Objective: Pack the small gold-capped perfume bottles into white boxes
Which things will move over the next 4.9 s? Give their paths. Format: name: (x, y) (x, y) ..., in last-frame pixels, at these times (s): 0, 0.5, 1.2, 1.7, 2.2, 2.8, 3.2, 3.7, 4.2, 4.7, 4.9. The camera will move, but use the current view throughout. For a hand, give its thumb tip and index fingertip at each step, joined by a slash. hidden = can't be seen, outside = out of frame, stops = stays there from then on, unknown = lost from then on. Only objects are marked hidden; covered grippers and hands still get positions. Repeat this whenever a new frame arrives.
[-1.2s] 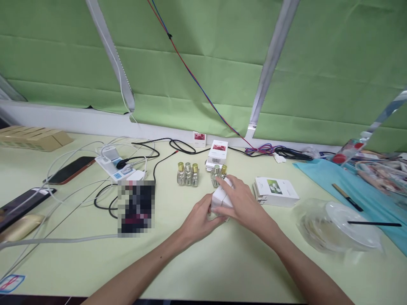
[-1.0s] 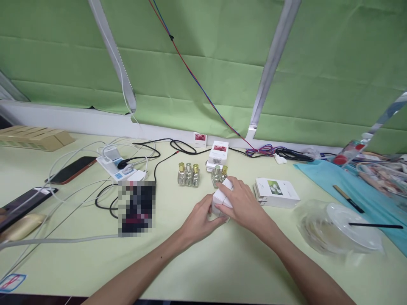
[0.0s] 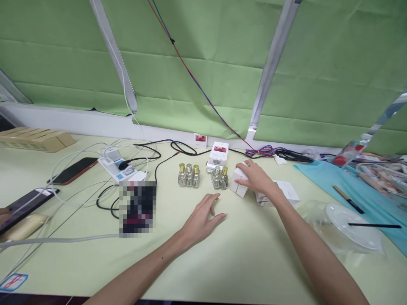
white box with green picture: (240, 180) (239, 173) (242, 172) (242, 171) (241, 170) (245, 168) stops
gold-capped glass perfume bottle: (224, 178) (224, 178) (224, 178) (224, 178) (224, 178) (224, 178) (225, 178) (226, 182) (220, 195) (215, 197) (215, 196)
left hand: (224, 213)/(222, 197) (224, 213)/(223, 199) (223, 212)/(223, 199) (224, 211)/(223, 199) (224, 211)/(223, 198) (223, 212)/(223, 199) (224, 211)/(223, 200) (222, 211)/(223, 201) (221, 208)/(215, 192) (214, 203)/(212, 187) (213, 202)/(212, 187)
right hand: (237, 179)/(236, 168) (235, 166)/(240, 159) (236, 163)/(243, 158) (235, 162)/(244, 159) (234, 161)/(244, 159) (233, 163)/(231, 157) (226, 177)/(221, 167) (226, 181)/(223, 173) (222, 193)/(216, 186) (226, 193)/(217, 184) (227, 191)/(219, 183)

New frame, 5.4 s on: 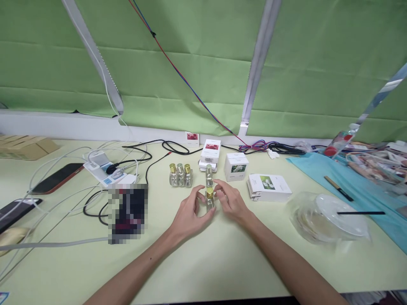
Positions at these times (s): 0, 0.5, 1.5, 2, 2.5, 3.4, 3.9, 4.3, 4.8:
gold-capped glass perfume bottle: (210, 199) (212, 200) (213, 201) (213, 199) (213, 201) (210, 201) (215, 199) (217, 194) (214, 178)
left hand: (212, 207)/(206, 189) (202, 208)/(204, 191) (210, 210)/(208, 188) (209, 205)/(206, 188) (206, 208)/(207, 189) (210, 208)/(207, 192) (213, 211)/(211, 197) (178, 181)/(176, 169) (177, 177)/(173, 164)
right hand: (218, 191)/(212, 181) (211, 197)/(210, 184) (223, 185)/(219, 179) (231, 177)/(227, 178) (228, 179)/(225, 180) (217, 177)/(215, 175) (207, 189)/(211, 181) (215, 204)/(210, 181) (215, 186)/(218, 168)

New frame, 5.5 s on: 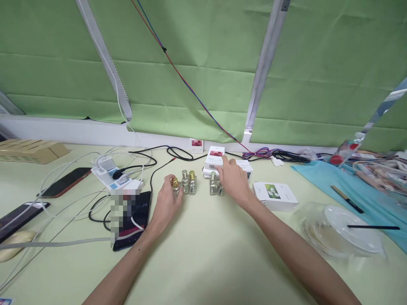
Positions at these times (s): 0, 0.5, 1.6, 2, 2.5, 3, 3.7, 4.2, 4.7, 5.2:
gold-capped perfume bottle with pink label: (175, 187) (177, 195) (201, 203) (203, 202) (202, 197) (203, 191) stops
white box with red picture: (216, 156) (215, 154) (218, 156) (231, 187) (224, 189) (216, 195) (211, 211) stops
left hand: (182, 187)/(177, 178) (180, 192)/(175, 183) (207, 205)/(203, 191) (208, 205)/(204, 190) (205, 198)/(200, 189) (194, 194)/(195, 190) (194, 204)/(203, 198) (188, 205)/(200, 203) (190, 204)/(199, 201) (194, 207)/(203, 212)
right hand: (218, 167)/(222, 160) (203, 156)/(216, 149) (210, 170)/(220, 147) (224, 203)/(240, 181) (219, 204)/(234, 181) (212, 215)/(226, 187) (211, 218)/(223, 193) (212, 219)/(222, 195) (219, 211)/(223, 201) (219, 209)/(222, 205)

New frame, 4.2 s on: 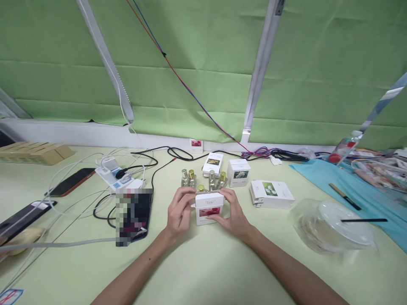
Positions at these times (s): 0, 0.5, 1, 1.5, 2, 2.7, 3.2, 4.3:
gold-capped perfume bottle with pink label: (201, 190) (201, 190) (201, 190) (201, 190) (201, 190) (201, 190) (202, 189) (222, 195)
white box with red picture: (209, 208) (208, 209) (207, 209) (205, 208) (204, 208) (201, 208) (201, 208) (199, 195)
left hand: (187, 202)/(198, 199) (189, 201)/(198, 197) (192, 203)/(201, 208) (199, 210)/(197, 204) (213, 214)/(201, 214) (211, 209)/(196, 211) (209, 214)/(195, 213) (199, 197)/(196, 196)
right hand: (211, 215)/(220, 192) (217, 208)/(221, 198) (217, 206)/(220, 202) (213, 208)/(217, 202) (216, 210)/(216, 202) (225, 208)/(215, 202) (214, 198)/(200, 182) (226, 197)/(223, 181)

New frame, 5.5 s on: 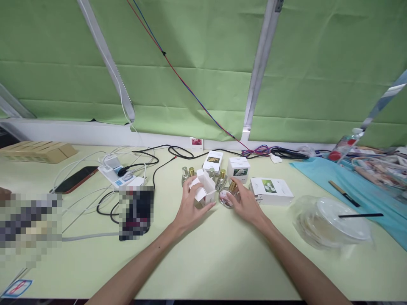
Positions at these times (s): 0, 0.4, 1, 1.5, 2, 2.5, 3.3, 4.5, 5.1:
gold-capped perfume bottle with pink label: (228, 196) (230, 193) (227, 199) (226, 199) (226, 198) (231, 195) (238, 184) (227, 191) (224, 192)
white box with red picture: (204, 190) (204, 190) (205, 191) (203, 193) (203, 193) (205, 196) (213, 197) (213, 204) (214, 204)
left hand: (212, 201)/(205, 187) (210, 199)/(205, 188) (210, 203)/(208, 190) (208, 201)/(205, 189) (207, 201)/(205, 189) (209, 205)/(209, 191) (216, 211)/(219, 193) (220, 213)/(217, 193) (221, 213)/(217, 193)
right hand: (230, 193)/(230, 178) (233, 189)/(236, 178) (230, 196)/(225, 184) (227, 201)/(224, 188) (222, 204)/(223, 187) (228, 198)/(228, 181) (241, 182)/(253, 172) (231, 186)/(239, 177) (225, 190)/(233, 179)

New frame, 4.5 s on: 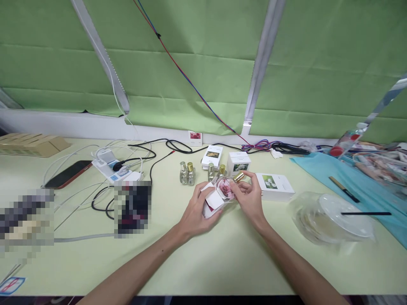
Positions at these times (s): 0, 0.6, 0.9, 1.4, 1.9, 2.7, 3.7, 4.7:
gold-capped perfume bottle with pink label: (227, 187) (223, 189) (223, 187) (223, 190) (222, 191) (220, 193) (213, 199) (211, 199)
left hand: (219, 209)/(216, 189) (220, 209)/(216, 189) (220, 208)/(216, 189) (221, 209)/(216, 189) (221, 209)/(217, 190) (221, 210)/(216, 189) (218, 210)/(207, 186) (217, 207)/(205, 183)
right hand: (231, 182)/(239, 173) (225, 186)/(233, 175) (222, 189)/(230, 179) (221, 191)/(221, 188) (221, 195)/(219, 191) (224, 188)/(222, 187) (225, 194)/(220, 186) (223, 199)/(211, 188)

